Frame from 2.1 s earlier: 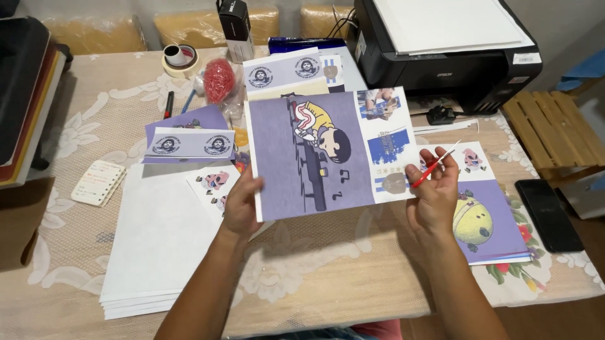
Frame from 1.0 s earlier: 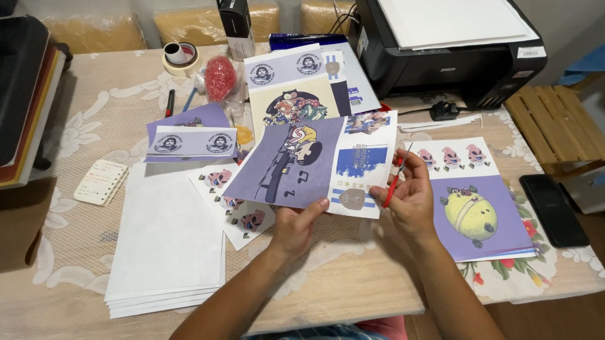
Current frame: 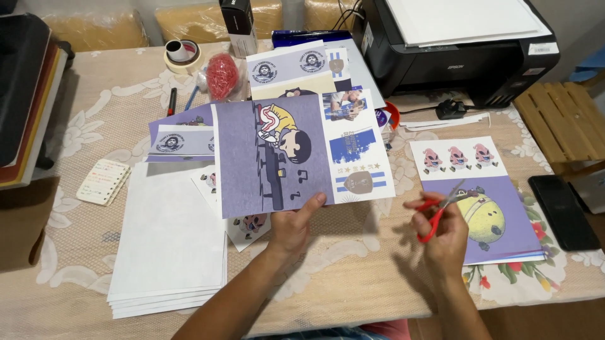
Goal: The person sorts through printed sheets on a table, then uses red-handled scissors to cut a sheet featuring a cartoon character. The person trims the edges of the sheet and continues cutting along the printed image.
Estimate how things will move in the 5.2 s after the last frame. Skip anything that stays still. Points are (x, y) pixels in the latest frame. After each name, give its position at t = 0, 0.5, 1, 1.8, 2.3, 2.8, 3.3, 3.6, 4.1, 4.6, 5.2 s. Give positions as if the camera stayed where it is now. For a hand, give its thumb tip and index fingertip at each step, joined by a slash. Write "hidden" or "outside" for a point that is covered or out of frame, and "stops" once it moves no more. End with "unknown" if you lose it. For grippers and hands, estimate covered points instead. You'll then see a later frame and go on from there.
purple printed sheet with cartoon character in yellow shirt: (301, 149) (296, 152) (287, 158) (293, 160) (293, 161) (269, 152) (341, 181) (339, 232) (319, 235) (301, 210) (301, 177)
red-handled scissors: (439, 211) (358, 254) (357, 252) (358, 252) (358, 253) (372, 243) (482, 169) (435, 160) (410, 158) (393, 163) (377, 178)
left hand: (319, 200)/(303, 223) (333, 210)/(330, 210) (336, 221)/(330, 216) (338, 223)/(330, 210) (339, 226)/(332, 212) (320, 210)/(311, 209) (323, 212)/(328, 188) (315, 246)/(336, 215) (289, 232)/(316, 205) (299, 227)/(319, 195) (343, 214)/(334, 185)
right hand: (412, 216)/(419, 197) (348, 277)/(342, 258) (349, 277)/(336, 255) (350, 278)/(337, 255) (352, 278)/(337, 255) (369, 266)/(352, 231) (448, 179)/(479, 143) (411, 171)/(425, 137) (390, 169)/(402, 131) (377, 181)/(384, 144) (360, 187)/(381, 151)

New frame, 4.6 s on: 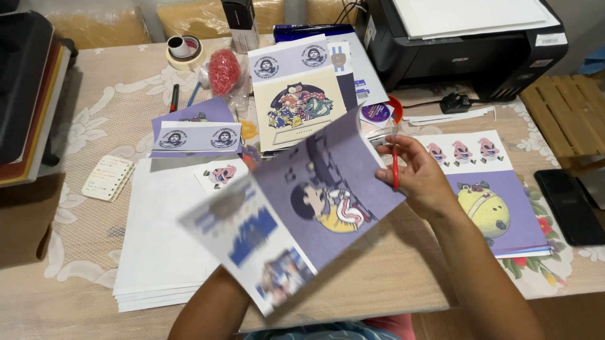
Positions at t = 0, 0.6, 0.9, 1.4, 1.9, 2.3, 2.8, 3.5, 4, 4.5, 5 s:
purple printed sheet with cartoon character in yellow shirt: (302, 208) (302, 174) (294, 159) (280, 175) (282, 187) stops
red-handled scissors: (395, 160) (379, 174) (381, 200) (362, 237) (362, 243) (363, 245) stops
left hand: (300, 224)/(320, 193) (344, 211)/(336, 182) (335, 210)/(306, 180) (338, 215)/(312, 188) (339, 223)/(334, 216) (341, 226)/(340, 224) (342, 227)/(339, 221) (341, 228)/(342, 225) (341, 230)/(341, 221) (338, 226)/(325, 204) (338, 228)/(321, 202)
right hand: (379, 177)/(386, 140) (362, 183)/(382, 147) (366, 225)/(360, 195) (355, 263)/(339, 236) (360, 273)/(336, 241) (361, 276)/(334, 240) (359, 276)/(335, 238) (360, 277)/(333, 239) (360, 277)/(335, 238) (358, 276)/(337, 246) (359, 277)/(338, 246)

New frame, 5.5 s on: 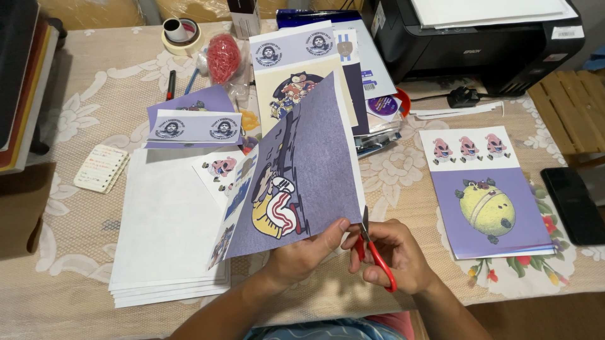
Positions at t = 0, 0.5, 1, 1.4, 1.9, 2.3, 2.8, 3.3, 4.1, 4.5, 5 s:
purple printed sheet with cartoon character in yellow shirt: (286, 180) (284, 179) (285, 176) (284, 174) (286, 171) (291, 127) (271, 65) (270, 68) (270, 64) stops
red-handled scissors: (369, 245) (367, 243) (365, 240) (363, 235) (361, 229) (360, 193) (340, 118) (335, 122) stops
left hand: (345, 225)/(323, 193) (343, 222)/(324, 193) (342, 220)/(325, 193) (342, 218)/(339, 204) (340, 209)/(345, 206) (338, 176)/(336, 175) (326, 103)/(322, 103) (324, 103)/(314, 105) (330, 100)/(322, 98) (323, 103)/(314, 101) (323, 111)/(312, 107)
right hand: (364, 277)/(345, 248) (360, 272)/(345, 249) (358, 266)/(345, 250) (356, 260)/(344, 247) (354, 251)/(343, 239) (348, 216)/(338, 201) (332, 132)/(323, 129) (326, 137)/(320, 133) (327, 141)/(320, 137) stops

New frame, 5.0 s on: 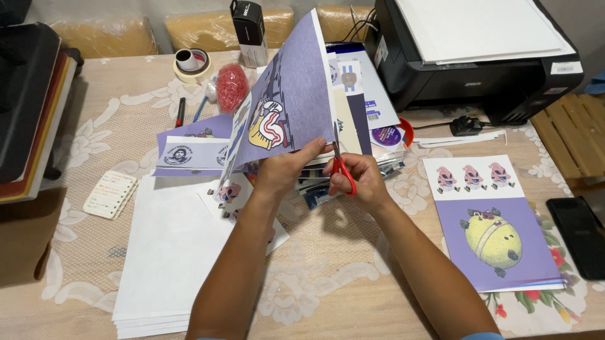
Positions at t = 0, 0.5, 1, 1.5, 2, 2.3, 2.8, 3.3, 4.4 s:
purple printed sheet with cartoon character in yellow shirt: (277, 100) (277, 99) (281, 102) (280, 101) (279, 101) (280, 102) (282, 102) (282, 102) (289, 103)

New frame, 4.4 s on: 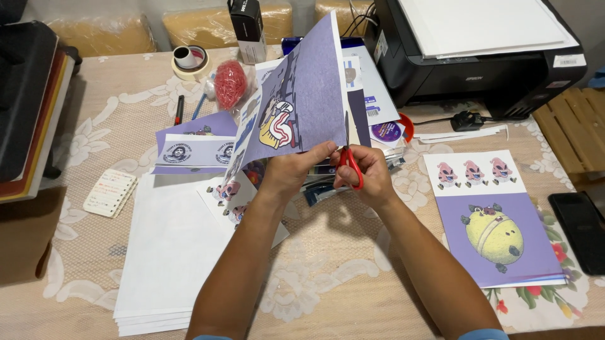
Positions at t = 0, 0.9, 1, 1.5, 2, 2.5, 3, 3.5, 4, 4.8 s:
purple printed sheet with cartoon character in yellow shirt: (288, 99) (295, 101) (294, 101) (293, 99) (293, 99) (299, 99) (297, 100) (300, 101) stops
red-handled scissors: (348, 151) (351, 150) (351, 149) (350, 149) (352, 149) (355, 148) (354, 148) (358, 147) (358, 146) (362, 144)
left hand: (334, 150)/(325, 144) (338, 152)/(328, 143) (336, 147)/(326, 142) (339, 152)/(328, 150) (339, 149)/(327, 144) (341, 147)/(334, 151) (338, 148)/(330, 154) (344, 150)/(334, 158) (343, 150)/(334, 159) (348, 150)/(339, 161)
right hand: (333, 169)/(332, 165) (337, 164)/(335, 161) (336, 165)/(335, 161) (335, 166)/(334, 162) (337, 166)/(335, 163) (337, 164)/(337, 164) (337, 164)/(338, 163) (340, 160)/(341, 161) (339, 161)/(341, 160) (349, 161)/(351, 143)

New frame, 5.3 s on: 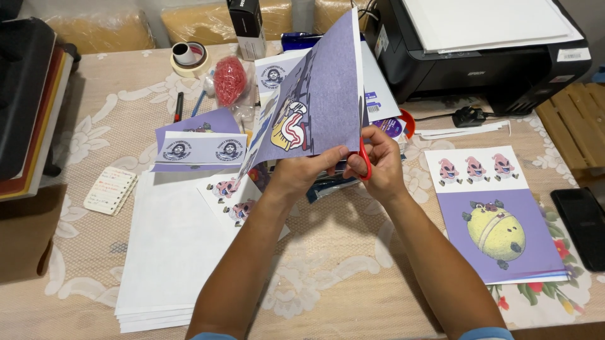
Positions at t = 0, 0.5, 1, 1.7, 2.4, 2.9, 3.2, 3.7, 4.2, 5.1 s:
purple printed sheet with cartoon character in yellow shirt: (303, 99) (303, 99) (308, 101) (308, 102) (313, 105) (314, 105) (313, 106) (316, 106) stops
red-handled scissors: (361, 141) (362, 140) (366, 138) (366, 138) (371, 135) (373, 134) (372, 134) (375, 133) (375, 132) (380, 128)
left hand: (350, 147)/(339, 160) (347, 148)/(336, 163) (349, 154)/(338, 165) (352, 152)/(341, 159) (351, 156)/(339, 167) (355, 158)/(341, 170) (354, 157)/(341, 168) (351, 162)/(338, 173) (353, 164)/(338, 171) (358, 161)/(342, 174)
right hand: (349, 158)/(352, 142) (349, 158)/(353, 142) (354, 155)/(355, 140) (354, 154)/(358, 140) (361, 152)/(361, 137) (364, 150)/(362, 136) (363, 150)/(361, 136) (366, 148)/(363, 135) (368, 146)/(364, 134) (368, 142)/(367, 130)

